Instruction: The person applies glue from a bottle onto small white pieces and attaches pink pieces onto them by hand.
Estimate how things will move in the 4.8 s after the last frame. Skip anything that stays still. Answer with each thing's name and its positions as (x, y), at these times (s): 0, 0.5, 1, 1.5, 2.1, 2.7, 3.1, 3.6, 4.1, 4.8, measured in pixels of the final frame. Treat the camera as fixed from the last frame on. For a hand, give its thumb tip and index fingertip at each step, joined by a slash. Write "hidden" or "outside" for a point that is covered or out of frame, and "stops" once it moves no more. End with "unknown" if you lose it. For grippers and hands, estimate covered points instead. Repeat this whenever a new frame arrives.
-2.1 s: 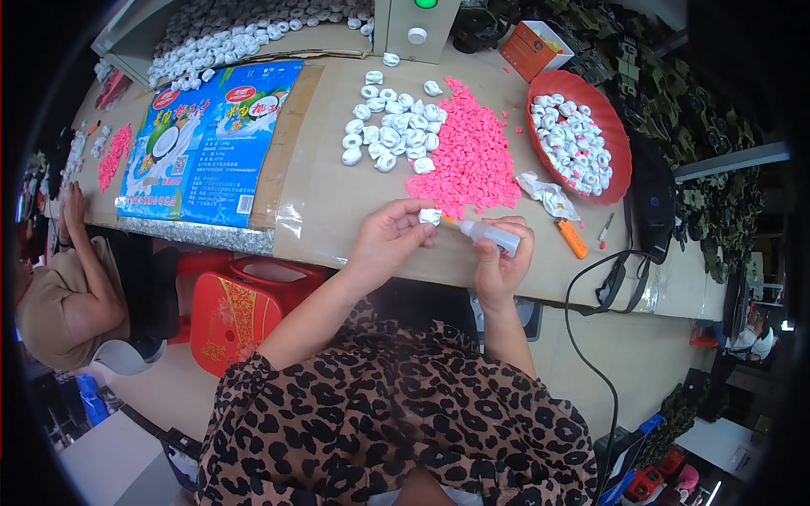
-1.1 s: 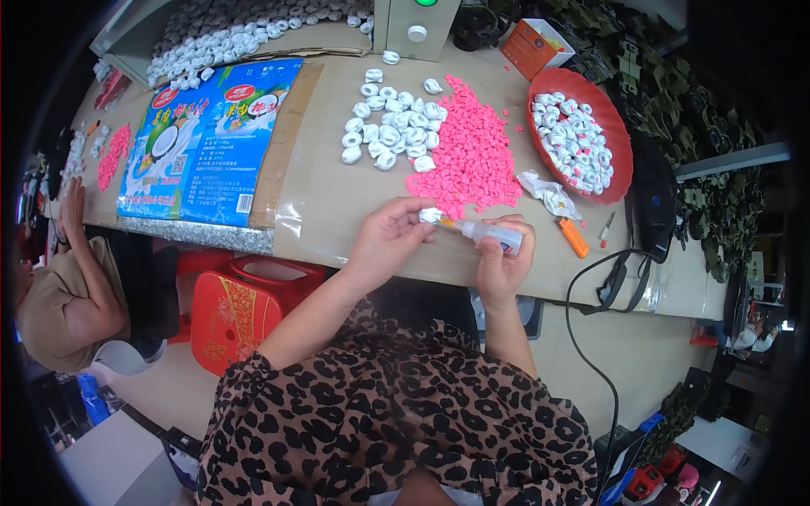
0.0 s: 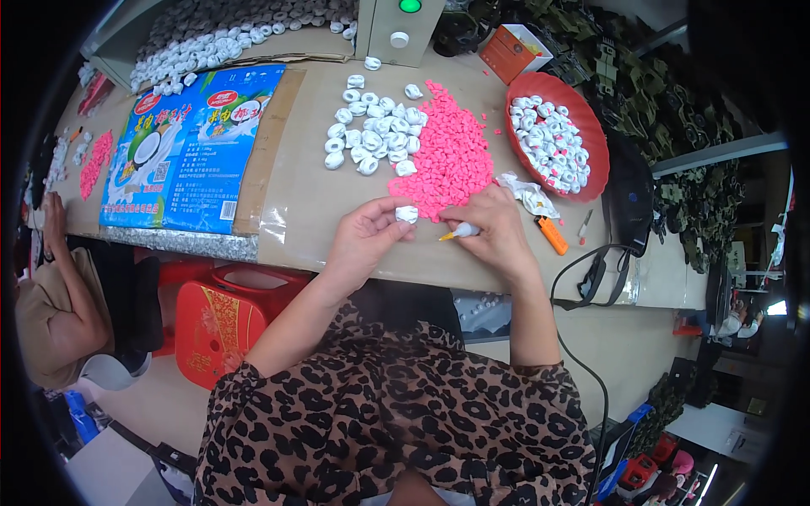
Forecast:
glue bottle with yellow nozzle: (466, 230) (466, 228) (453, 223) (450, 225) (447, 227) (464, 222) (470, 214) (505, 215) (473, 231) (467, 235)
small white plastic piece: (406, 214) (406, 214) (414, 224) (410, 225) (409, 224) (376, 221) (374, 223) (370, 224) (373, 231) (376, 235)
small white plastic piece: (405, 167) (405, 167) (405, 167) (405, 167) (405, 167) (405, 167) (400, 180) (395, 196) (403, 216) (405, 219)
left hand: (408, 225)/(412, 205) (407, 226)/(413, 205) (415, 236)/(426, 212) (411, 236)/(421, 216) (408, 229)/(419, 215) (396, 189)/(400, 184) (414, 176)/(407, 160) (390, 196)/(399, 184) (405, 229)/(410, 208) (406, 233)/(415, 208)
right hand: (465, 231)/(458, 216) (462, 232)/(458, 217) (426, 232)/(429, 216) (421, 229)/(427, 219) (423, 230)/(423, 224) (460, 217)/(458, 203) (483, 211)/(474, 199) (514, 221)/(510, 206) (473, 235)/(481, 222) (463, 240)/(474, 228)

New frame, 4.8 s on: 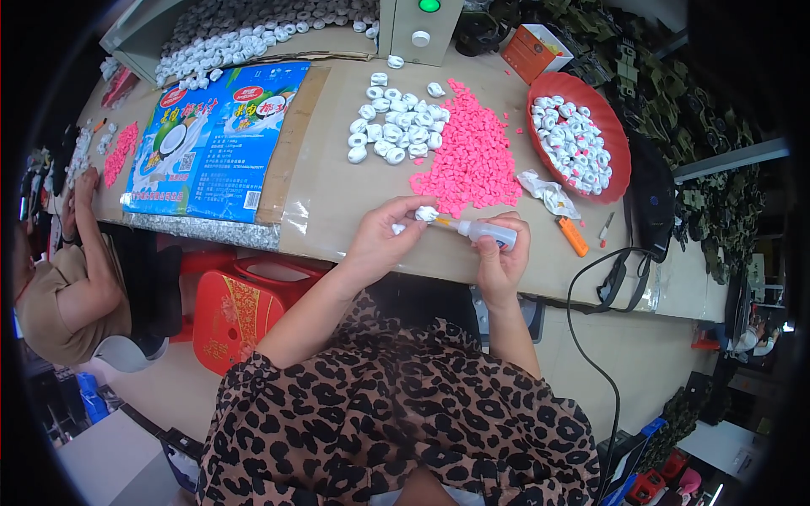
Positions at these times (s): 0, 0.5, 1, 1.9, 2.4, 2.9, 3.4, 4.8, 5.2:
glue bottle with yellow nozzle: (487, 231) (486, 232) (485, 233) (486, 236) (484, 236) (485, 235) (485, 236) (554, 216) (551, 192)
small white plastic piece: (397, 229) (398, 229) (397, 229) (397, 228) (395, 227) (395, 228) (396, 228) (418, 209) hidden
small white plastic piece: (427, 214) (427, 214) (426, 214) (426, 213) (426, 213) (424, 213) (425, 214) (452, 197) (483, 188)
left hand: (427, 228)/(437, 204) (427, 229)/(436, 204) (428, 228)/(436, 204) (428, 226)/(434, 204) (428, 225)/(433, 205) (426, 226)/(432, 205) (426, 228)/(433, 205) (453, 208)/(459, 185) (481, 198)/(490, 177)
right hand: (482, 237)/(495, 226) (481, 237)/(493, 226) (479, 240)/(492, 227) (477, 242)/(496, 229) (474, 242)/(493, 229) (475, 240)/(492, 229) (478, 241)/(492, 230) (571, 216)/(554, 192) (533, 187)/(546, 175)

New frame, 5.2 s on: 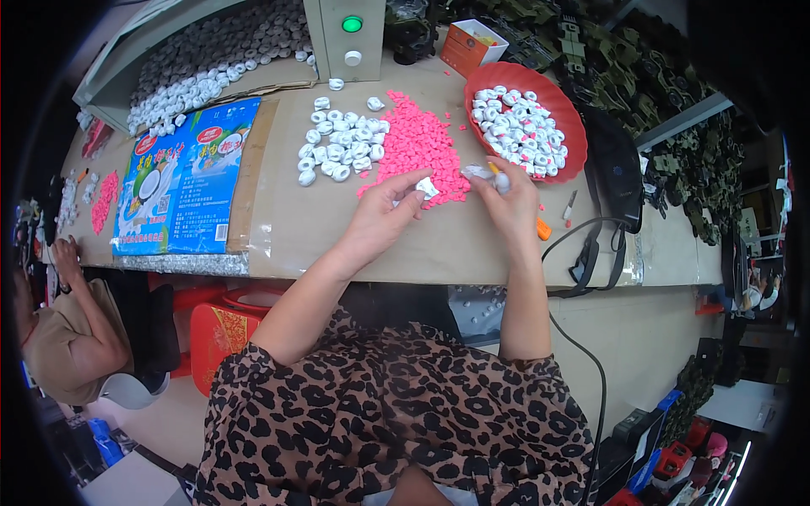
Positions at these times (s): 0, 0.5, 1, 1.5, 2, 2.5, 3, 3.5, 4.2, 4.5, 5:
glue bottle with yellow nozzle: (501, 181) (508, 187) (500, 187) (508, 188) (519, 184) (482, 211) (434, 215) (439, 222) (437, 220) (435, 223) (434, 229)
small white plastic piece: hidden hidden hidden (366, 211) (342, 246) (350, 245) (357, 243) (364, 242) stops
small white plastic piece: (427, 188) (456, 176) (467, 182) (385, 175) (358, 209) (361, 210) (365, 212) (394, 226) (394, 231) (393, 227) (391, 224)
crumpled white tissue: (481, 175) (485, 188) (487, 191) (496, 169) (492, 180) (468, 193) stops
left hand: (425, 198)/(434, 177) (455, 184)/(463, 166) (467, 190)/(476, 173) (385, 185)/(389, 166) (358, 220)/(361, 200) unknown
right hand: (482, 179)/(494, 165) (483, 183)/(482, 180) (478, 186)/(478, 188) (496, 175)/(502, 167) (505, 186)/(517, 188) (460, 204)/(459, 195) (423, 220)/(426, 208) (408, 231)/(413, 225) (405, 233)/(413, 224) (404, 230)/(409, 222) (406, 231)/(405, 223)

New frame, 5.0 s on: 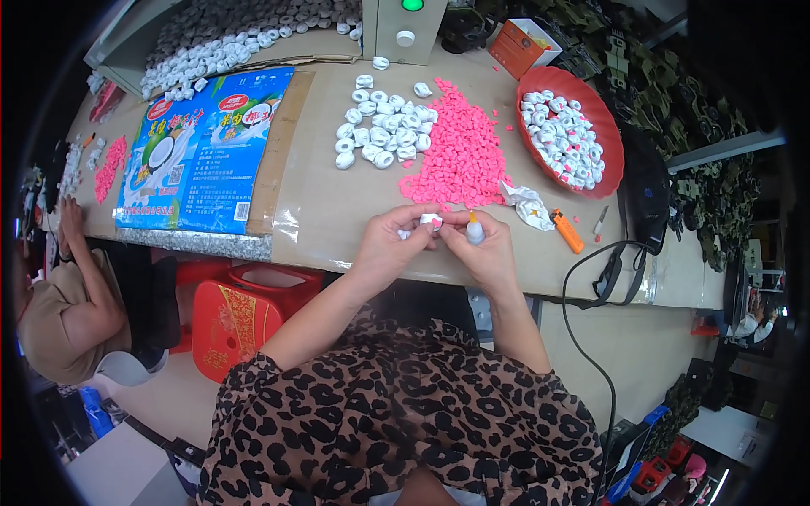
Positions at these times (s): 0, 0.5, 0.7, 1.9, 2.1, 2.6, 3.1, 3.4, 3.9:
glue bottle with yellow nozzle: (475, 230) (478, 229) (485, 225) (492, 217) (489, 222) (484, 226) stops
small white plastic piece: (404, 234) (405, 234) (370, 227) (392, 248) hidden hidden hidden hidden hidden
small white plastic piece: (430, 220) (432, 221) (378, 212) (397, 220) stops
small white plastic piece: (344, 159) (344, 159) (344, 159) (419, 210) stops
left hand: (432, 228)/(441, 210) (434, 225)/(444, 215) (383, 193)/(392, 199) (423, 224)/(426, 205) (425, 222)/(429, 203) unknown
right hand: (447, 230)/(444, 220) (449, 229)/(450, 222) (483, 217)/(483, 206) (501, 218)/(502, 204) (491, 225)/(496, 211) (484, 229)/(493, 216) (482, 231)/(489, 220) stops

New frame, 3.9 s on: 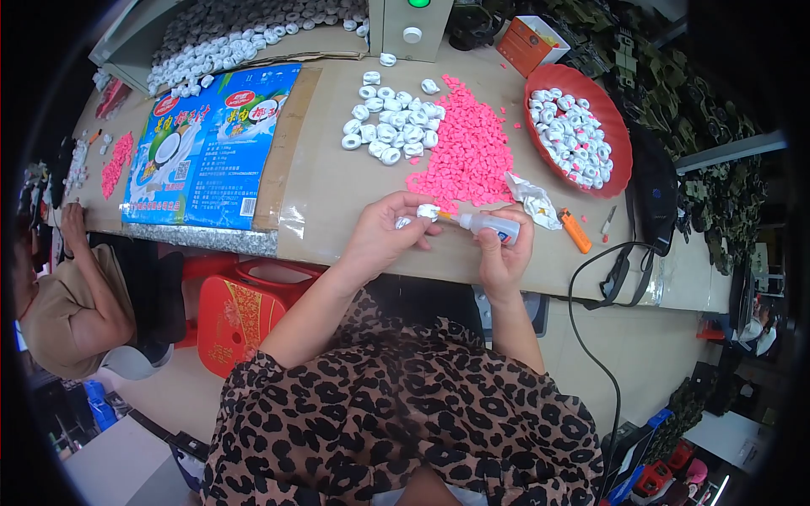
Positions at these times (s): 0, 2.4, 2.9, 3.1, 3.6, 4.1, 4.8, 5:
glue bottle with yellow nozzle: (489, 225) (522, 209) (477, 219) (479, 219) (495, 218) (474, 217) (467, 223) (466, 225)
tiny pink piece: hidden hidden hidden hidden (456, 204) (432, 219) stops
right hand: (483, 230)/(497, 218) (522, 216)/(528, 199) (469, 218)/(464, 206) (472, 221)/(465, 209) (465, 213)/(465, 212) (441, 220)/(446, 214) (437, 220)/(435, 212) (437, 223)/(436, 216)

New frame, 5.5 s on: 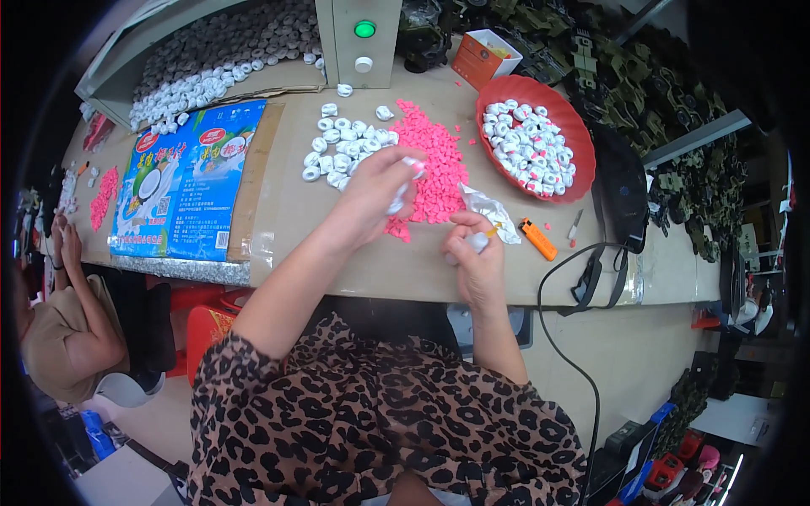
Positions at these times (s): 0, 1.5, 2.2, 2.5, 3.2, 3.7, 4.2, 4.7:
glue bottle with yellow nozzle: (473, 244) (457, 220) (446, 231) (437, 238) stops
left hand: (422, 168)/(429, 162) (376, 232)/(379, 209) (380, 241)/(380, 214) stops
right hand: (448, 244)/(456, 218) (463, 223)/(467, 208) (449, 234)/(455, 222) (435, 245)/(445, 231) stops

